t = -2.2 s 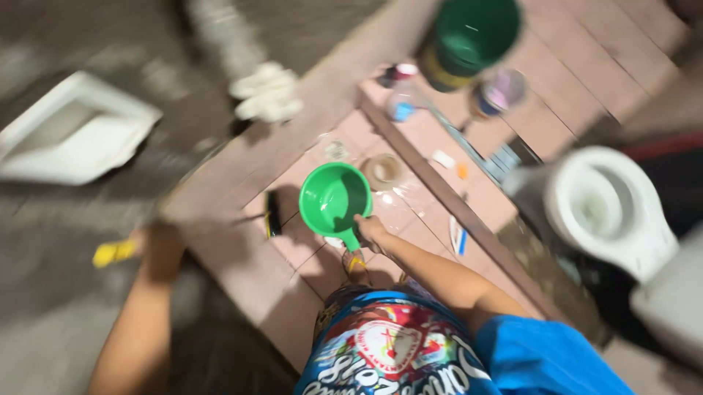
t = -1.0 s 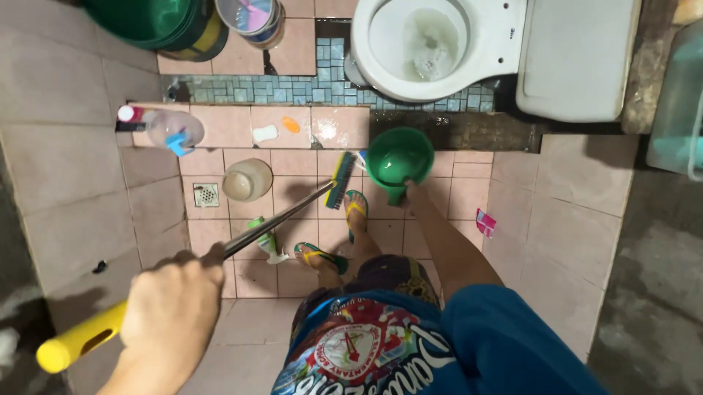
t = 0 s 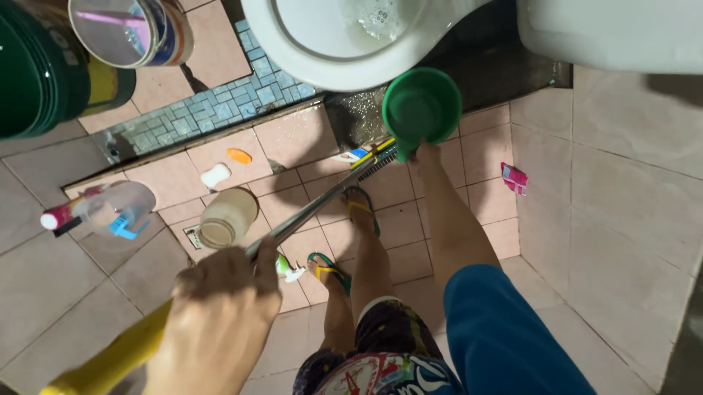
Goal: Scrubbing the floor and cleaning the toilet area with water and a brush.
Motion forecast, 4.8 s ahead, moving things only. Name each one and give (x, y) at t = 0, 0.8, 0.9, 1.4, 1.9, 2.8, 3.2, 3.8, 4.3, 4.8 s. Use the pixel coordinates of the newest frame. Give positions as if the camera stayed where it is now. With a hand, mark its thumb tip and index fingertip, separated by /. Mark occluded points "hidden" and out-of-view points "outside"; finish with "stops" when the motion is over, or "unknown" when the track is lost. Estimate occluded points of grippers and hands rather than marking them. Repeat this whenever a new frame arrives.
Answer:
green plastic water dipper: (422, 108) (419, 122) (414, 129) (332, 158) (189, 156) (181, 147) (164, 146) (119, 201) (112, 217) (130, 191)
long floor brush with yellow grip: (280, 234) (294, 269) (301, 266) (297, 289) (287, 286) (285, 275) (235, 317) outside outside (64, 322)
left hand: (248, 280)/(253, 244) (245, 329)/(265, 285) (249, 330)/(260, 301) (257, 356)/(261, 356) (252, 339)/(253, 336) (250, 314)/(247, 297) (180, 379)/(180, 369) outside outside outside
right hand: (422, 136)/(417, 139) (431, 143)/(437, 145) (428, 152)/(433, 153) (355, 176)/(357, 175) (219, 165)/(231, 168) (207, 152)/(212, 148) (186, 147)/(191, 136) (145, 199)/(152, 185) (139, 218)/(150, 205) (153, 192)/(163, 179)

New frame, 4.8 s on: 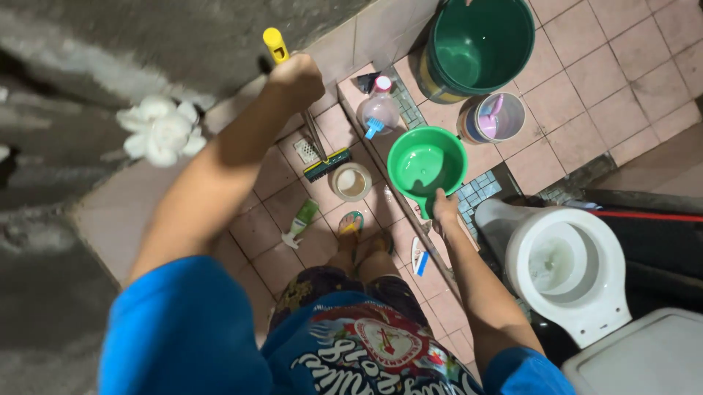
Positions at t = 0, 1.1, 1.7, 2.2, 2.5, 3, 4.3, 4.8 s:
green plastic water dipper: (427, 163) (463, 77) (475, 68) (467, 68) (496, 60) (417, 135) (124, 254) (13, 215)
long floor brush with yellow grip: (306, 115) (329, 62) stops
left hand: (304, 92)/(299, 90) (362, 88)/(367, 72) (444, 102)/(451, 89) (410, 128)/(416, 124) (406, 139)/(409, 136) (373, 156)/(368, 155) (81, 268)/(81, 264) outside
right hand: (439, 186)/(440, 185) (468, 99)/(477, 104) (462, 83)/(463, 74) (480, 79)/(480, 84) (509, 77)/(507, 81) (450, 153)/(447, 156) (144, 217)/(164, 231) (51, 174)/(83, 196)

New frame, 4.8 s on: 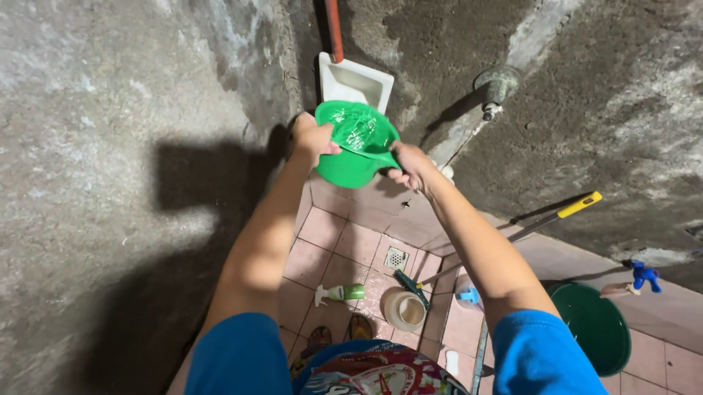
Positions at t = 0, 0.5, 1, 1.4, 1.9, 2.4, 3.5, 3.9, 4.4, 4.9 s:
green plastic water dipper: (355, 143) (337, 196) (330, 134) (332, 212) (354, 147) (347, 146) (332, 249) (334, 244) (361, 124) (339, 219)
left hand: (329, 129)/(324, 126) (316, 169)/(318, 168) (303, 126)/(302, 122) (315, 182)/(317, 180) (326, 134)/(322, 131) (332, 124)/(323, 120) (310, 255)/(304, 257) (314, 234)/(312, 234) (334, 113)/(328, 108) (321, 195)/(322, 193)
right hand: (390, 149)/(383, 166) (370, 178)/(374, 192) (371, 127)/(370, 146) (356, 195)/(367, 216) (392, 147)/(391, 162) (387, 154)/(381, 174) (364, 247)/(371, 245) (368, 237)/(370, 242) (403, 130)/(404, 137) (374, 212)/(375, 226)

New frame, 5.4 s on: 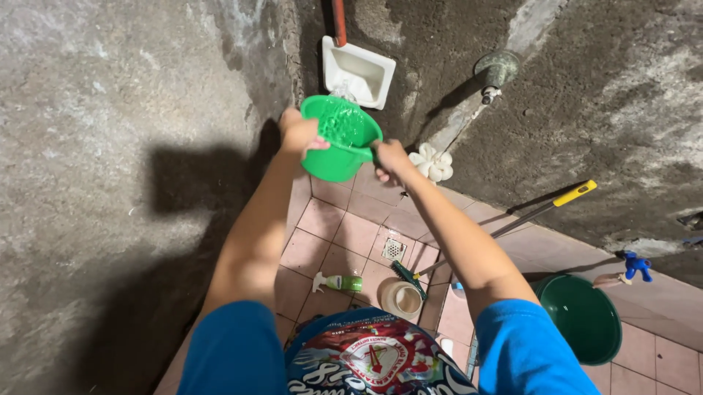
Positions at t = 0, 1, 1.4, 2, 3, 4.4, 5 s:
green plastic water dipper: (338, 137) (313, 205) (315, 209) (314, 194) (300, 122) (315, 90) (298, 125)
left hand: (318, 124)/(316, 122) (286, 214)/(280, 214) (291, 220)/(284, 222) (289, 196)/(284, 194) (286, 98)/(280, 98) (296, 70)/(298, 73) (302, 76)/(303, 73)
right hand: (372, 143)/(374, 157) (355, 113)/(353, 107) (354, 103)/(352, 102) (363, 143)/(361, 140) (346, 100)/(343, 74) (372, 83)/(364, 83) (345, 117)/(352, 91)

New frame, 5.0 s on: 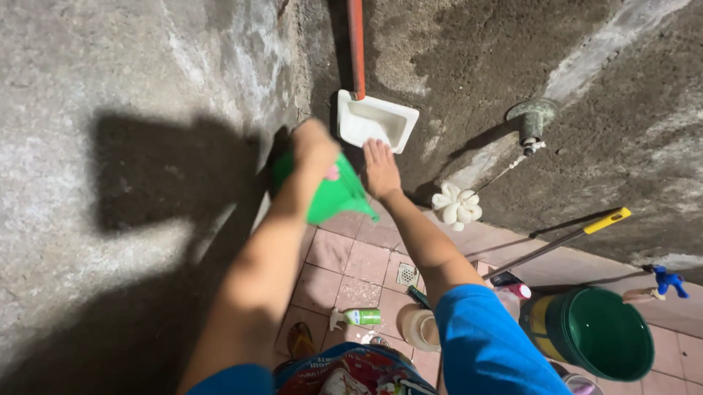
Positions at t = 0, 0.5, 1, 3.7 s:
green plastic water dipper: (325, 189) (334, 181) (380, 252) hidden
white soap bar: (513, 390) (513, 390) (513, 390) (503, 375)
left hand: (327, 139)/(326, 134) (319, 154)/(318, 151) (377, 253)/(378, 240) (543, 329)/(544, 323)
right hand: (365, 166)/(371, 140) (356, 200)/(359, 191) (402, 270)/(382, 256) (454, 388)/(462, 364)

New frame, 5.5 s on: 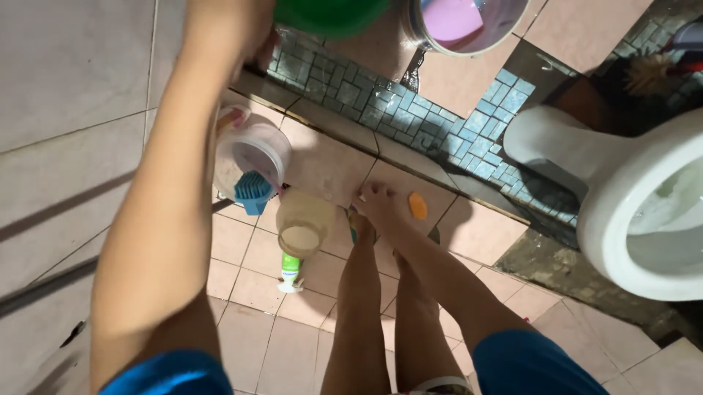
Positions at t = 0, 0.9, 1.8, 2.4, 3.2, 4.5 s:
green plastic water dipper: hidden (324, 231) (321, 243) (319, 282) outside outside
white soap bar: (360, 199) hidden hidden hidden hidden outside
right hand: (371, 208)/(358, 192) (370, 212)/(365, 195) (373, 228)/(366, 227) (352, 235)/(357, 218) (349, 324)/(356, 298) outside

